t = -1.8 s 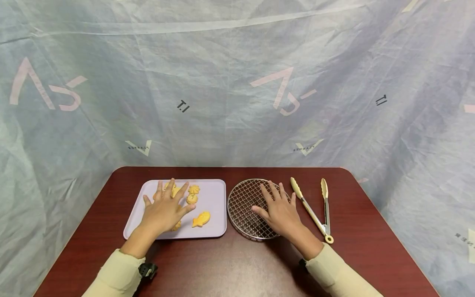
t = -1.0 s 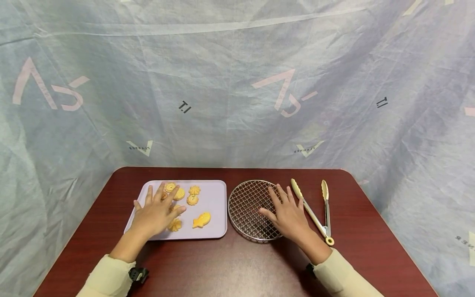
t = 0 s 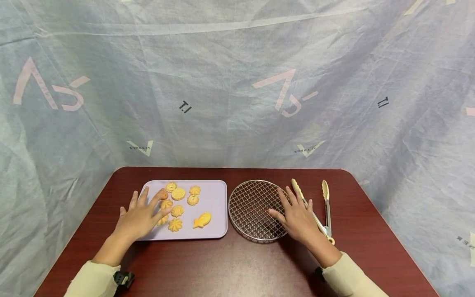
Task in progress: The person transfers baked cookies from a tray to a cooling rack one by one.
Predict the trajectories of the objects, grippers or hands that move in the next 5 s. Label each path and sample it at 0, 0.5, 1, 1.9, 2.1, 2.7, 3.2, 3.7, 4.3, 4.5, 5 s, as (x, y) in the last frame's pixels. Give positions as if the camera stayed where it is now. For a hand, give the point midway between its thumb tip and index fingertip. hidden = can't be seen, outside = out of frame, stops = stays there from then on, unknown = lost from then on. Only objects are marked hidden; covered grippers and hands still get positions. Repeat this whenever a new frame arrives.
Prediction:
metal tongs with cream tips: (314, 214) (314, 214) (314, 214) (314, 214) (314, 214) (314, 214) (314, 214) (308, 209) (309, 207) stops
left hand: (167, 200) (160, 202) (152, 204) (142, 213) stops
right hand: (275, 199) (280, 200) (286, 201) (298, 203) (303, 204) (312, 208) (317, 208) (319, 209) stops

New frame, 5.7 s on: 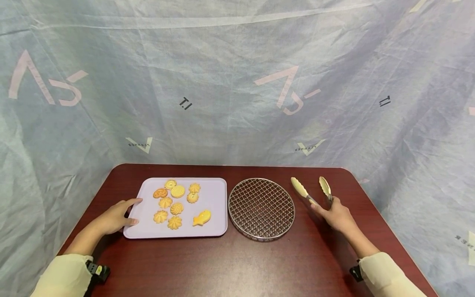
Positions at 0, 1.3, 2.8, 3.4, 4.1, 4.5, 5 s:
metal tongs with cream tips: (314, 203) (300, 204) (279, 210) (272, 213) (261, 219) (254, 222) (247, 226)
right hand: (324, 202) (308, 200) (289, 203) (281, 206) (270, 210) (262, 213) (255, 216)

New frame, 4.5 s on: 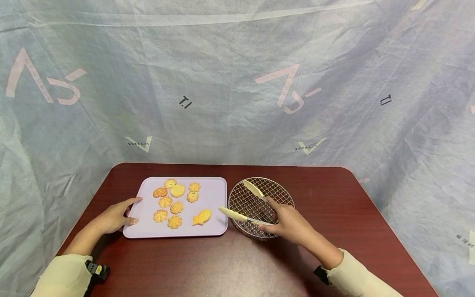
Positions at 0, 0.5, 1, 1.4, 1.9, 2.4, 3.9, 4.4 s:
metal tongs with cream tips: (255, 222) (247, 226) (241, 230) (235, 230) (230, 232) (229, 232) (234, 227) (239, 224)
fish-shaped cookie: (203, 216) (203, 216) (203, 216) (203, 216) (203, 216) (203, 216) (207, 213) (213, 210)
right hand: (263, 212) (255, 216) (250, 218) (243, 219) (237, 222) (233, 224) (238, 224) (244, 221)

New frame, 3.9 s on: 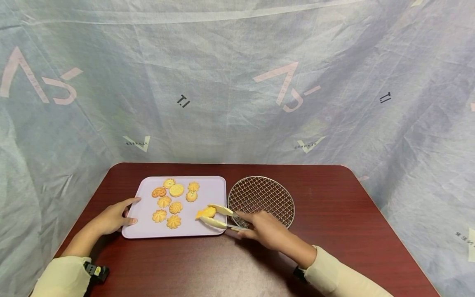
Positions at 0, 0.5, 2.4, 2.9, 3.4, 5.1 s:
metal tongs with cream tips: (233, 227) (238, 223) (266, 212) (269, 211) (270, 212) (264, 215)
fish-shaped cookie: (206, 213) (212, 209) (243, 194) (248, 193) stops
right hand: (238, 223) (243, 220) (270, 209) (275, 208) stops

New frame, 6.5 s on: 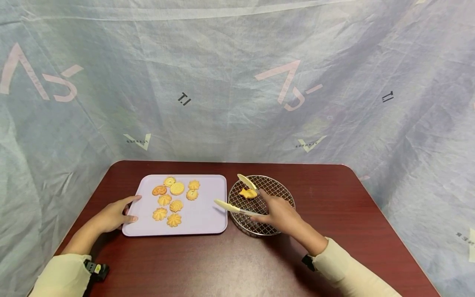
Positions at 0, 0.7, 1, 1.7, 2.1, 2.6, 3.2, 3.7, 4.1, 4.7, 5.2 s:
metal tongs with cream tips: (247, 213) (235, 214) (229, 214) (221, 214) (217, 212) (213, 215) (210, 211) (211, 208) (212, 208) (216, 209) (222, 211)
right hand: (256, 204) (243, 206) (238, 205) (229, 205) (225, 206) (220, 209) (215, 207) (215, 206) (216, 206) (221, 207) (226, 210)

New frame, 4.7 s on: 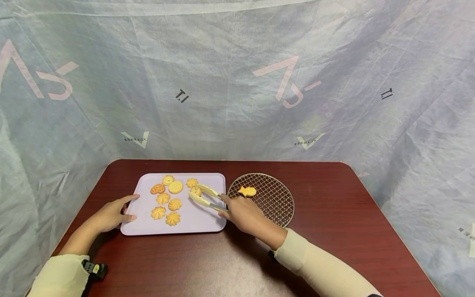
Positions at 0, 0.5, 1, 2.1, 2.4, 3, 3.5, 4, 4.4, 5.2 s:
metal tongs with cream tips: (215, 207) (220, 209) (228, 209) (250, 214) (257, 217) (269, 220) (272, 221) (273, 222) (273, 223) (268, 221)
round smiley-face cookie: (195, 192) (200, 193) (206, 193) (225, 197) (232, 199) (243, 203) (246, 205) stops
right hand: (220, 205) (225, 208) (233, 208) (255, 211) (262, 213) (274, 217) (278, 218) (279, 218) (279, 218) (274, 215)

